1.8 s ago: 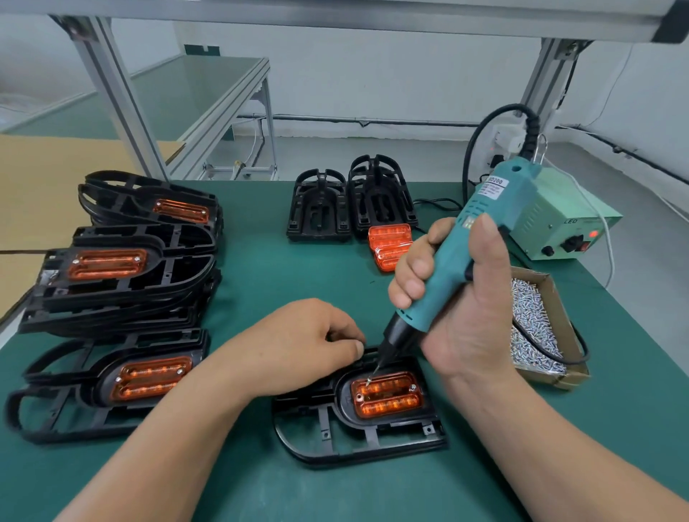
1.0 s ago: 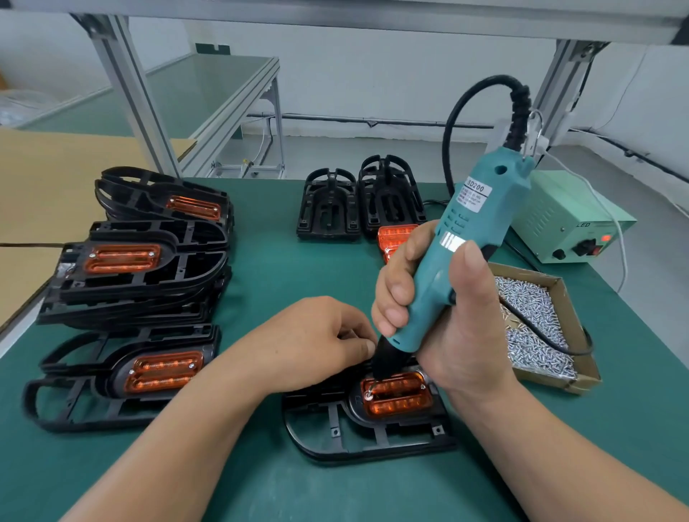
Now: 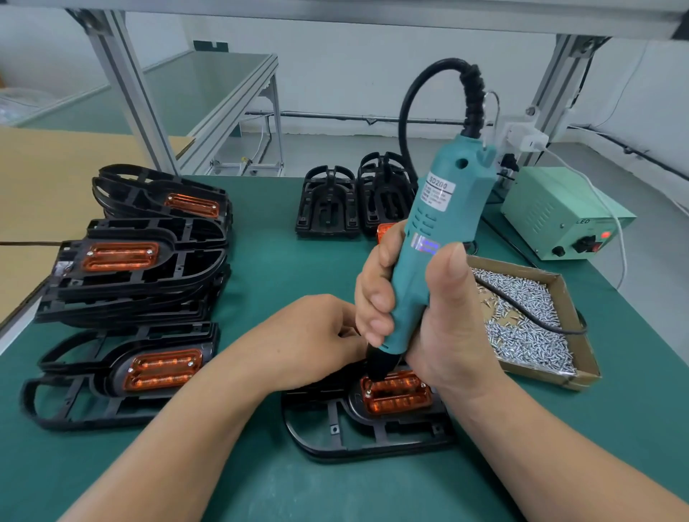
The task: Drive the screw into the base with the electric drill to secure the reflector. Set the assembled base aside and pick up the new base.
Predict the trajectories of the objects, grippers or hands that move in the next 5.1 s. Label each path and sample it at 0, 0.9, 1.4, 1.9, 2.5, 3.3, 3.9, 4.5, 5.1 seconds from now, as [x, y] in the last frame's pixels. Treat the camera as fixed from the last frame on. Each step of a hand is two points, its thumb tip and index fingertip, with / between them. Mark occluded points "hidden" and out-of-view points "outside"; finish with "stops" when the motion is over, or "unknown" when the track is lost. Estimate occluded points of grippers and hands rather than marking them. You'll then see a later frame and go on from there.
teal electric screwdriver: [427, 250] [457, 243] [522, 231] [519, 234] [519, 236] [520, 237] [512, 242] stops
black plastic base with fitted orange reflector: [368, 409] [371, 409] [363, 377] [329, 315] [316, 291] [261, 271] [262, 262] stops
left hand: [374, 342]/[365, 354] [375, 364]/[373, 361] [358, 338]/[358, 326] [321, 282]/[313, 262] [352, 307]/[348, 276] [308, 265]/[298, 250] [320, 205]/[316, 214] [297, 211]/[300, 206] [294, 201]/[297, 185]
right hand: [431, 245]/[376, 260] [421, 256]/[391, 247] [530, 202]/[498, 206] [526, 203]/[498, 207] [527, 204]/[501, 210] [529, 203]/[500, 208] [528, 200]/[496, 212] stops

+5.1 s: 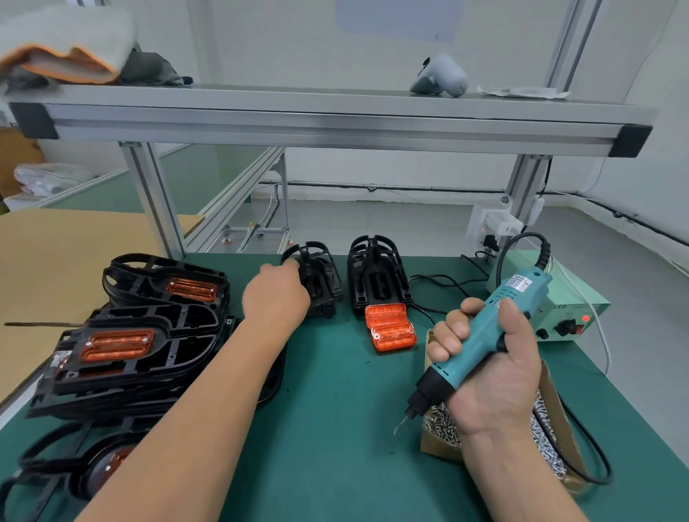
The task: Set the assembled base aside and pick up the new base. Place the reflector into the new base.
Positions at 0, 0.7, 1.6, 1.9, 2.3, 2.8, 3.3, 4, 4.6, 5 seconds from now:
teal electric screwdriver: [481, 338] [492, 336] [496, 334] stops
black plastic base: [314, 278] [355, 374] [331, 465] [334, 505] [335, 521] stops
orange reflector: [393, 336] [393, 336] [393, 336] [393, 336] [393, 336] [397, 335] [379, 354] [373, 470] [368, 513] [369, 521]
left hand: [286, 284]/[291, 268] [326, 379]/[329, 386] [354, 419]/[365, 395] [351, 479]/[343, 432] [383, 346]/[372, 329] [393, 340]/[377, 327] [377, 365]/[360, 356] [357, 482]/[368, 456] outside/[368, 470] outside/[376, 490]
right hand: [492, 301]/[463, 310] [507, 299]/[477, 306] [512, 298]/[481, 306] [511, 298]/[482, 307] [517, 298]/[487, 306] stops

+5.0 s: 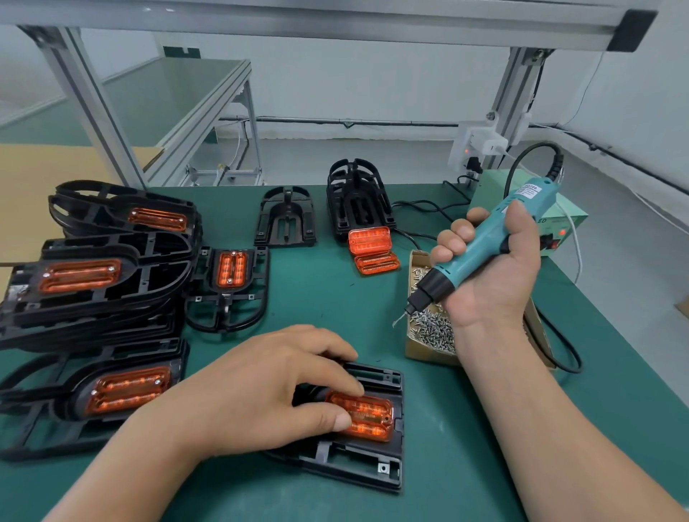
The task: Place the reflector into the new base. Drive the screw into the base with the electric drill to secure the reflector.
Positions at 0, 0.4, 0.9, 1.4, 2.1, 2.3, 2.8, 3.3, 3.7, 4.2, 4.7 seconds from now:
teal electric screwdriver: [484, 243] [484, 243] [518, 237] [564, 244] [559, 243] [558, 244] [555, 243] [548, 242] [499, 243] [454, 252] [468, 248]
black plastic base: [328, 424] [332, 416] [346, 383] stops
orange reflector: [360, 414] [360, 410] [370, 371] stops
left hand: [351, 419]/[366, 388] [352, 407]/[356, 401] [367, 368]/[365, 363] [449, 326]/[448, 324] [439, 319]/[445, 324] [438, 321]/[449, 321] [426, 311]/[445, 311] [410, 275]/[415, 274] [345, 258]/[353, 256] [363, 317]/[365, 307] [361, 320]/[364, 311]
right hand: [504, 205]/[471, 218] [503, 206]/[471, 217] [546, 201]/[510, 212] [602, 211]/[567, 219] [595, 212]/[560, 221] [594, 212]/[559, 221] [589, 211]/[555, 220] [580, 208]/[547, 219] [523, 206]/[490, 217] [476, 211]/[440, 224] [495, 205]/[466, 222]

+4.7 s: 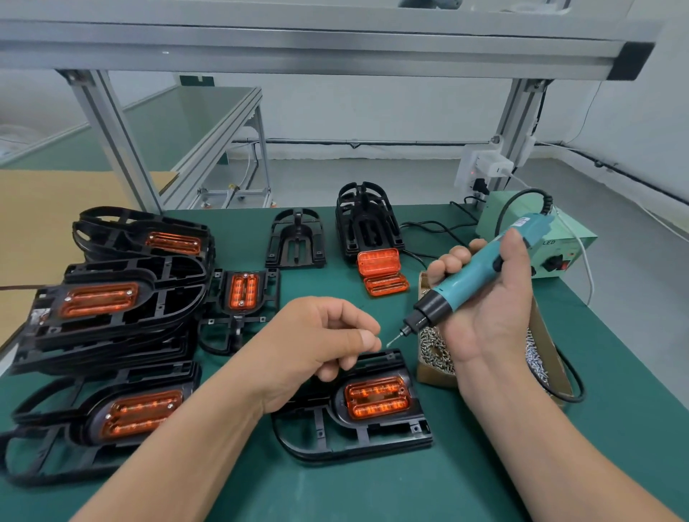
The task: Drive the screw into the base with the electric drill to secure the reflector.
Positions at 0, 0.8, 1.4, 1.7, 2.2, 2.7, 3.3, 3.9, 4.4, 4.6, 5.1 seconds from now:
teal electric screwdriver: [478, 271] [482, 267] [481, 267] [480, 267] [478, 266] [478, 267] [482, 259] [472, 268] [468, 263] [461, 263] [450, 262]
small silver screw: [384, 347] [384, 341] [384, 344] [383, 346] [385, 348] [384, 346] [384, 344] [392, 357] [404, 379] [405, 385] [403, 387]
left hand: [372, 344]/[375, 335] [381, 347]/[387, 335] [382, 349]/[388, 337] [382, 349]/[387, 338] [389, 355]/[388, 341] [386, 354]/[386, 338] [379, 347]/[385, 320] [387, 346]/[393, 318] [385, 376]/[370, 338] [383, 376]/[369, 339] [385, 376]/[369, 344]
right hand: [503, 230]/[475, 246] [513, 226]/[479, 241] [506, 226]/[473, 242] [505, 226]/[474, 241] [502, 225]/[471, 241] [502, 226]/[471, 243] [498, 222]/[468, 236] [481, 229]/[458, 244] [461, 229]/[444, 245] [446, 235]/[432, 250] [423, 260]/[405, 264]

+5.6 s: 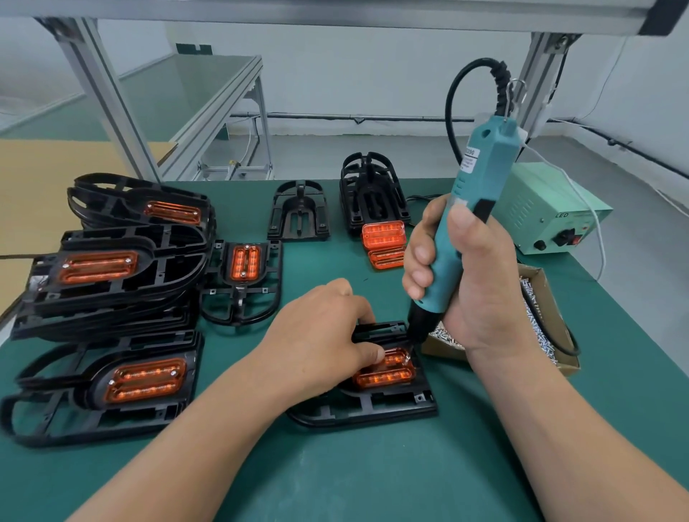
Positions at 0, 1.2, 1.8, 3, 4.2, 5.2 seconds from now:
teal electric screwdriver: [466, 226] [446, 237] [462, 235] [484, 249] [491, 247] [499, 242]
left hand: [389, 347]/[374, 316] [387, 348]/[372, 323] [387, 349]/[370, 327] [348, 277]/[354, 260] [372, 317]/[383, 303] [392, 336]/[400, 308]
right hand: [442, 209]/[427, 228] [401, 251]/[402, 249] [428, 233]/[407, 227] [495, 207]/[474, 212] [507, 206]/[485, 210] [511, 206]/[490, 208]

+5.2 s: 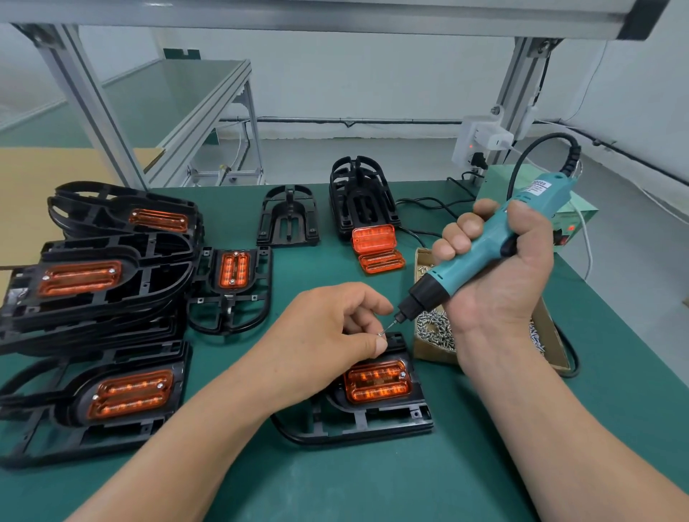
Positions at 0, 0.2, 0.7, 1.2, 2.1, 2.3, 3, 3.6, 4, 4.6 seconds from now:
teal electric screwdriver: [487, 245] [485, 246] [484, 246] [492, 239] [461, 246] [442, 248] [426, 247] [383, 242] [368, 247] [399, 238]
small silver screw: [382, 334] [382, 334] [382, 335] [385, 334] [365, 358] [353, 374] [346, 382] [341, 387] [340, 390] [350, 385]
left hand: [383, 341]/[391, 313] [383, 342]/[390, 313] [382, 343]/[390, 316] [381, 340]/[390, 314] [340, 312]/[354, 301] [334, 358]/[344, 342] [335, 369]/[349, 337] [338, 371]/[340, 353] [338, 371]/[318, 355] [336, 373]/[338, 354]
right hand: [497, 209]/[477, 211] [497, 208]/[475, 211] [493, 208]/[472, 212] [496, 207]/[476, 207] [466, 210]/[442, 218] [433, 218]/[414, 225] [399, 232]/[388, 231] [360, 233]/[332, 236] [345, 247]/[322, 255] [381, 233]/[345, 234]

